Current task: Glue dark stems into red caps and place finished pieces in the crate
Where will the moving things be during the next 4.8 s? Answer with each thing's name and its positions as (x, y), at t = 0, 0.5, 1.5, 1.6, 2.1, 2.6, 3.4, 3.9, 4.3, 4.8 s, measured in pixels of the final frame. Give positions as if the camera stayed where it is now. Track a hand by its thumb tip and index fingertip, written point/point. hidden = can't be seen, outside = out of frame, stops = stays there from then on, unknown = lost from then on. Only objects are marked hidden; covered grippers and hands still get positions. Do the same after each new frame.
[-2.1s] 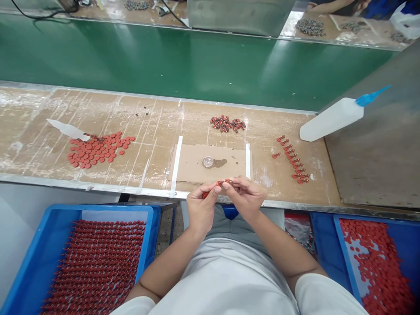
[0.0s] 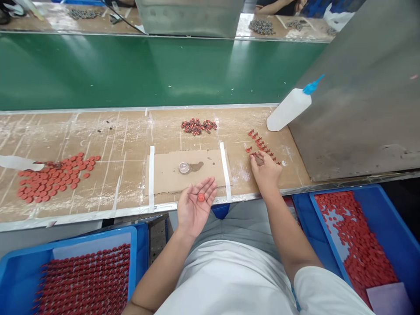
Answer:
round red cap: (201, 197) (206, 196) (197, 194) (195, 195) (189, 197) (182, 195) (179, 190) (179, 190) (175, 188) (177, 187)
small dark stem: hidden hidden hidden hidden (208, 132) (203, 142) (184, 161) (183, 163) (195, 153) (186, 175)
left hand: (194, 184)/(207, 179) (197, 183)/(213, 177) (193, 193)/(199, 189) (191, 194)/(195, 191) (187, 199)/(188, 192) (181, 199)/(180, 190) (178, 194)/(179, 187) (178, 194)/(178, 187) (172, 192)/(173, 185) (172, 190)/(176, 184)
right hand: (254, 157)/(258, 151) (207, 205)/(205, 195) (215, 155)/(215, 150) (212, 142)/(214, 137) (209, 134)/(209, 137) (201, 143)/(203, 140) (187, 163)/(183, 159) (185, 165)/(182, 162) (196, 153)/(195, 150) (188, 178)/(190, 170)

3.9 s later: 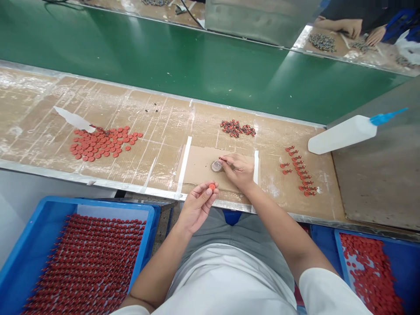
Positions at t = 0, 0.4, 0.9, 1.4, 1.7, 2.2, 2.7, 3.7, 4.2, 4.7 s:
round red cap: (212, 186) (211, 184) (216, 183) (217, 185) (216, 184) (216, 184) (217, 185) (226, 186) stops
small dark stem: (220, 161) (239, 155) (232, 175) (226, 183) (224, 183) (223, 183) (224, 185) (233, 185) (234, 184) (236, 183)
left hand: (211, 190)/(211, 183) (208, 186)/(208, 180) (212, 185)/(214, 180) (214, 186)/(215, 181) (213, 186)/(214, 181) (213, 186)/(214, 182) (214, 189)/(214, 183) (224, 193)/(220, 188) (226, 193)/(222, 188) (228, 192)/(223, 185)
right hand: (221, 163)/(219, 160) (241, 155)/(239, 152) (233, 178)/(236, 171) (225, 190)/(229, 182) (225, 189)/(227, 181) (223, 190)/(226, 182) (223, 191)/(224, 185) (229, 190)/(230, 183) (231, 189)/(233, 181) (233, 186)/(235, 179)

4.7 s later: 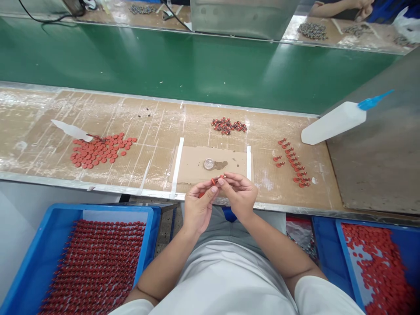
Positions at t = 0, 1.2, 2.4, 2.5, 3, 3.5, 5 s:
round red cap: (214, 181) (282, 171) stops
small dark stem: (221, 178) (287, 171) (283, 169) stops
round red cap: hidden (219, 194) (236, 193) (236, 194) (228, 198) (217, 191) (212, 188)
left hand: (216, 188)/(212, 182) (215, 180)/(227, 180) (232, 193)/(236, 188) (235, 197)/(237, 190) (228, 198)/(232, 191) (218, 194)/(218, 188) (208, 190)/(210, 184)
right hand: (221, 182)/(224, 174) (285, 174)/(295, 169) (240, 194)/(241, 189) (238, 195)/(239, 190) (231, 200)/(230, 188) (222, 191)/(222, 184) (243, 133)/(244, 133)

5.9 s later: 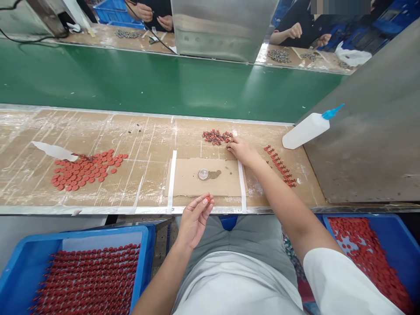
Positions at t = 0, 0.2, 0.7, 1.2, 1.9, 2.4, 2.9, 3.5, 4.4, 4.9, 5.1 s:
round red cap: (209, 199) (209, 199) (206, 198) (202, 197) (203, 196) (202, 196) (203, 192) stops
small dark stem: (228, 145) (226, 145) (216, 157) (207, 168) (205, 169) (205, 169) (220, 165) (213, 189) stops
right hand: (229, 148)/(227, 149) (228, 148)/(226, 148) (217, 160)/(217, 155) (209, 169)/(206, 165) (208, 171)/(204, 167) (208, 171)/(204, 168) (224, 164)/(223, 163) (213, 195)/(215, 187) (210, 197)/(211, 189) (212, 199)/(213, 191) (212, 199)/(214, 192)

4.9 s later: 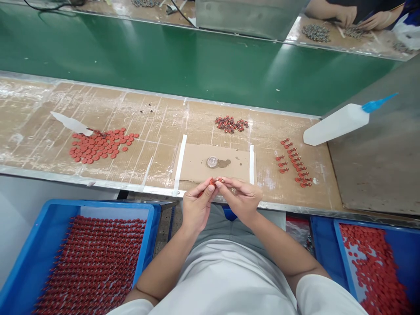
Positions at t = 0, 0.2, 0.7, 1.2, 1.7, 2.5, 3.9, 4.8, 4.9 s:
round red cap: (213, 180) (213, 180) (214, 180) (215, 181) (220, 182) (229, 183) (269, 194) (309, 187) (311, 186)
small dark stem: (219, 179) (220, 180) (220, 179) (221, 180) (227, 180) (236, 181) (277, 193) (315, 186) (316, 186)
round red cap: hidden hidden hidden hidden hidden hidden (218, 198) (227, 196) (230, 196)
left hand: (213, 187)/(211, 179) (213, 187)/(211, 179) (214, 187)/(211, 179) (214, 186)/(211, 180) (219, 187)/(216, 183) (230, 189)/(227, 183) (218, 184)/(225, 182) (224, 184)/(235, 181) (225, 183)/(238, 181)
right hand: (219, 187)/(221, 179) (219, 187)/(222, 180) (219, 187)/(220, 180) (221, 186)/(223, 179) (224, 185)/(226, 179) (234, 187)/(238, 181) (273, 196)/(278, 191) (314, 190)/(322, 185) (314, 190)/(324, 187)

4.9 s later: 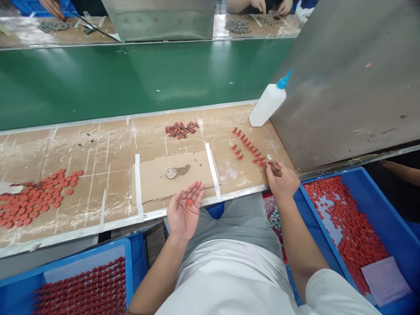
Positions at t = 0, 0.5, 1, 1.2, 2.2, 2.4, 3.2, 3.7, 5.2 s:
round red cap: (190, 202) (195, 201) (197, 196) (195, 197) (165, 204) (164, 204) (160, 202) (156, 195) (156, 196)
small dark stem: hidden hidden hidden hidden (196, 125) (195, 124) (186, 139) (171, 160) (168, 166)
left hand: (182, 191)/(194, 184) (186, 189)/(200, 181) (188, 197)/(197, 189) (192, 200)/(196, 192) (165, 208)/(162, 201) (163, 208)/(161, 200) (159, 206)/(159, 199) (156, 199)/(155, 192) (154, 200)/(155, 193)
right hand: (269, 166)/(275, 160) (200, 212)/(194, 202) (202, 196)/(205, 183) (199, 198)/(201, 184) (197, 126)/(198, 127) (196, 124)/(196, 125) (184, 138)/(185, 137) (170, 164)/(172, 156) (169, 168)/(167, 164)

